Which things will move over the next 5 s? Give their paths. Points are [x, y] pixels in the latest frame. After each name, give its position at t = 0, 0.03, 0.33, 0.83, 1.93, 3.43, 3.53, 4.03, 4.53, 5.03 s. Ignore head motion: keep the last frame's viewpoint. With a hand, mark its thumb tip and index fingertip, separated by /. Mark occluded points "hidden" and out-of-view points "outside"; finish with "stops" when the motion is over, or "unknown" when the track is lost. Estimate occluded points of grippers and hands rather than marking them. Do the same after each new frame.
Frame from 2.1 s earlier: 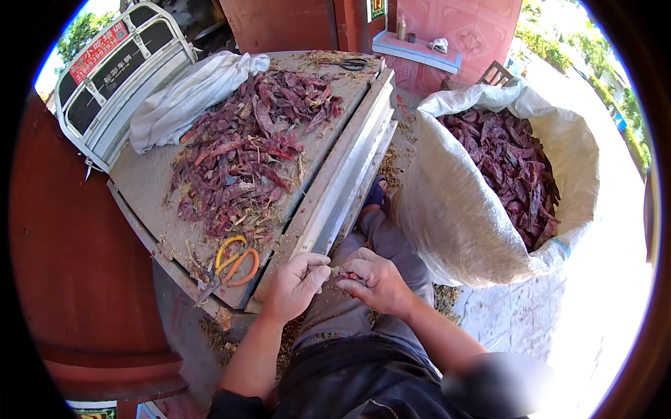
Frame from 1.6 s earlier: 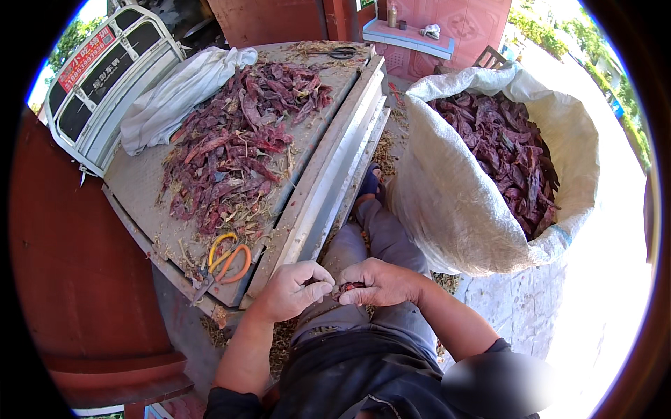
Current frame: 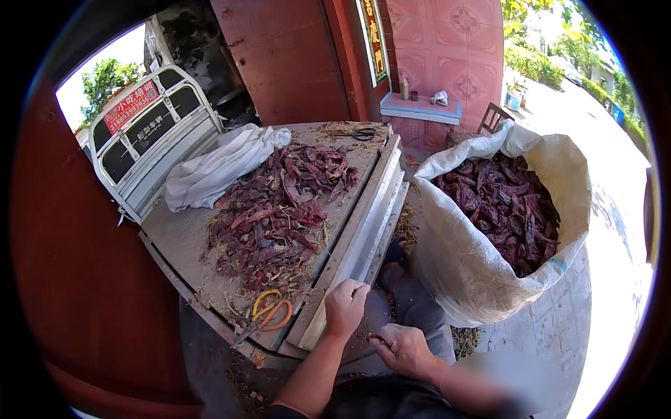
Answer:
dried red chili pepper: [375, 338] [374, 338] [499, 258] hidden hidden hidden hidden hidden hidden hidden
dried red chili pepper: hidden hidden hidden hidden [345, 314] [348, 296] [353, 300] [364, 314] [385, 306] [406, 298]
dried red chili pepper: hidden hidden hidden [281, 268] [281, 268] [335, 300] [338, 306] [354, 316] [353, 336] [391, 311]
left hand: [370, 293]/[365, 288] [373, 295]/[368, 289] [302, 274]/[296, 265] [268, 277]/[263, 269] [338, 322]/[333, 319] [324, 325]/[317, 319] [333, 324]/[325, 319] [335, 327]/[330, 328] [342, 330]/[334, 332] [338, 336]/[332, 325]
right hand: [374, 340]/[384, 338] [374, 341]/[382, 339] [482, 261]/[486, 249] [443, 281]/[445, 271] [360, 320]/[360, 298] [334, 306]/[331, 305] [337, 310]/[334, 311] [354, 324]/[346, 317] [353, 328]/[354, 332] [397, 301]/[396, 307]

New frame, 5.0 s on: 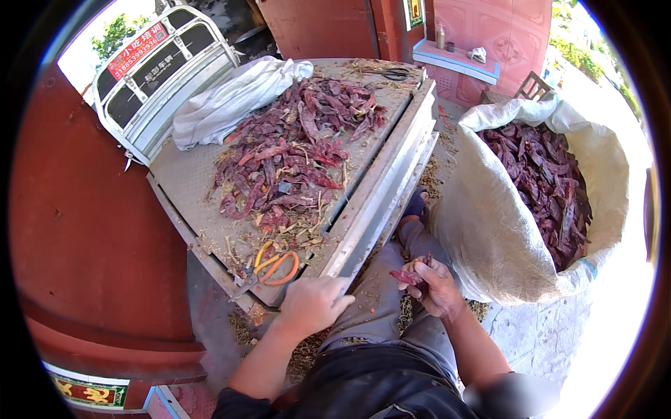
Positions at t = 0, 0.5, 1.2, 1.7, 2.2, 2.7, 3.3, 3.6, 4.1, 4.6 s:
dried red chili pepper: [407, 278] [405, 301] [369, 300] [368, 301] [410, 297] hidden hidden hidden hidden hidden
dried red chili pepper: hidden hidden [294, 245] [367, 281] [410, 265] hidden hidden hidden hidden hidden
dried red chili pepper: hidden hidden hidden hidden hidden [258, 213] [304, 243] [353, 282] [371, 290] [368, 303]
left hand: [344, 296]/[338, 283] [259, 227]/[253, 221] [273, 244]/[278, 246] [337, 274]/[338, 274] [318, 273]/[317, 265] [248, 223]/[245, 214] [274, 246]/[272, 239] [342, 290]/[348, 274] [350, 290]/[363, 275] [352, 310]/[352, 303]
right hand: [415, 266]/[412, 272] [408, 293]/[409, 289] [368, 291]/[365, 279] [362, 293]/[360, 279] [420, 280]/[406, 268] [561, 206]/[570, 179] [397, 283]/[399, 257] [362, 290]/[369, 281] [384, 298]/[390, 292] [373, 314]/[381, 306]

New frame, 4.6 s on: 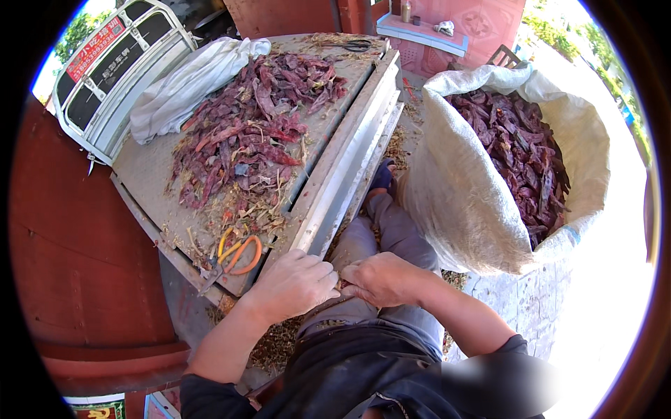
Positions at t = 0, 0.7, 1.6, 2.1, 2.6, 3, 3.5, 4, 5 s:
dried red chili pepper: [341, 284] [380, 298] [412, 296] [411, 297] [407, 296] [400, 299] [389, 304] [375, 311] [486, 274]
dried red chili pepper: hidden hidden hidden [220, 199] [223, 198] [342, 270] [347, 278] [358, 313] [470, 270]
left hand: [324, 293]/[324, 285] [347, 283]/[334, 288] [234, 208]/[231, 209] [215, 207]/[212, 204] [200, 215]/[204, 206] [323, 272]/[321, 259] [330, 281]/[322, 277] [337, 280]/[329, 296] [350, 281]/[344, 269]
right hand: [346, 295]/[355, 285] [382, 253]/[376, 271] [409, 269]/[406, 276] [410, 269]/[406, 276] [395, 269]/[397, 271] [340, 282]/[339, 265] [345, 290]/[341, 272] [344, 288]/[345, 295] [519, 215]/[501, 220]

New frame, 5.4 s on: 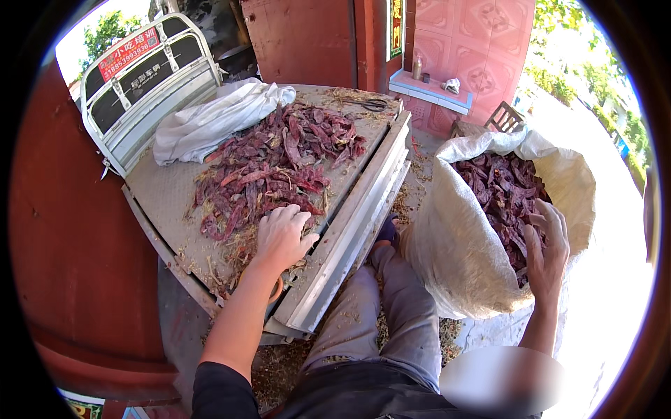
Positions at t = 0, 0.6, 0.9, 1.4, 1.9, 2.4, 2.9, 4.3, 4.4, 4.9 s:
dried red chili pepper: hidden hidden [345, 285] [365, 302] [373, 326] [366, 318] [403, 302] [397, 335] [397, 335] hidden
left hand: [306, 230]/[303, 218] [244, 228]/[241, 220] [326, 289]/[329, 280] [347, 309]/[341, 304] [353, 317]/[341, 313] [351, 308]/[343, 311] [357, 321]/[353, 313] [239, 225]/[239, 223] [234, 225]/[234, 223] [251, 255]/[255, 253]
right hand: [532, 227]/[540, 205] [418, 286]/[418, 272] [361, 288]/[353, 281] [365, 308]/[359, 302] [362, 315]/[365, 320] [361, 300]/[357, 315] [404, 287]/[397, 295] [396, 325]/[398, 323] [395, 324]/[398, 323] [369, 312]/[371, 312]

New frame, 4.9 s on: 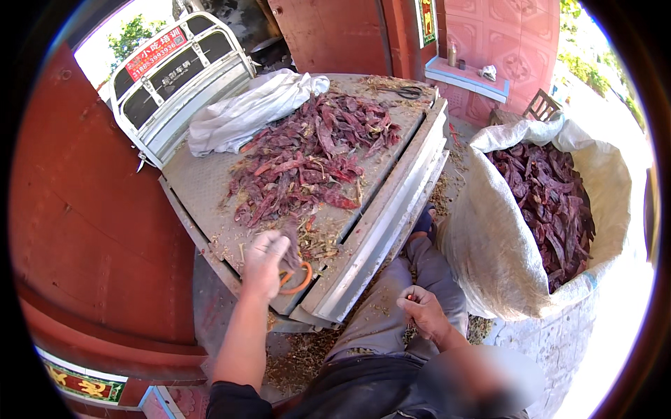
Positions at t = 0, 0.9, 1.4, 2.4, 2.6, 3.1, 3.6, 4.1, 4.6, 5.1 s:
dried red chili pepper: [289, 247] [436, 331] [431, 331] [408, 303] [407, 309] [403, 328] [467, 318] [541, 295] hidden hidden
dried red chili pepper: hidden [269, 201] [258, 207] [393, 294] [406, 309] [391, 329] [413, 308] [531, 284] hidden hidden
dried red chili pepper: hidden hidden hidden hidden hidden [252, 226] [252, 226] [252, 226] [279, 239] [308, 253]
left hand: [284, 241]/[288, 239] [259, 225]/[256, 217] [245, 223]/[245, 221] [367, 311]/[367, 302] [378, 298]/[380, 283] [384, 288]/[382, 291] [387, 279]/[387, 283] [337, 256]/[334, 249] [254, 230]/[243, 225] [255, 224]/[243, 217]
right hand: [400, 305]/[402, 305] [434, 319]/[435, 315] [430, 319]/[430, 316] [397, 273]/[393, 274] [391, 302]/[398, 304] [387, 298]/[382, 307] [397, 306]/[403, 312] [553, 254]/[551, 246] [541, 245]/[549, 226] [432, 295]/[434, 289]

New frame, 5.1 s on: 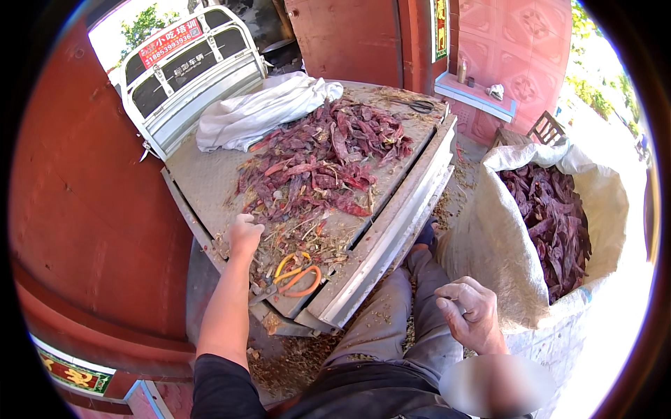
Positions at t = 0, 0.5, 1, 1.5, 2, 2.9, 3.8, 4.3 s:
dried red chili pepper: [317, 257] [344, 271] hidden hidden hidden [488, 310] hidden hidden
dried red chili pepper: hidden hidden hidden hidden hidden hidden [284, 203] [381, 257]
left hand: [261, 226]/[249, 218] [329, 282]/[325, 264] [379, 315]/[387, 308] [382, 321]/[384, 317] [379, 309]/[382, 309] [393, 295]/[391, 279] [270, 206]/[268, 202] [359, 267]/[357, 254]
right hand: [440, 302]/[442, 297] [378, 293]/[380, 277] [388, 325]/[380, 327] [382, 333]/[376, 330] [387, 325]/[383, 331] [475, 317]/[477, 301] [458, 306]/[461, 294] [388, 296]/[382, 277]

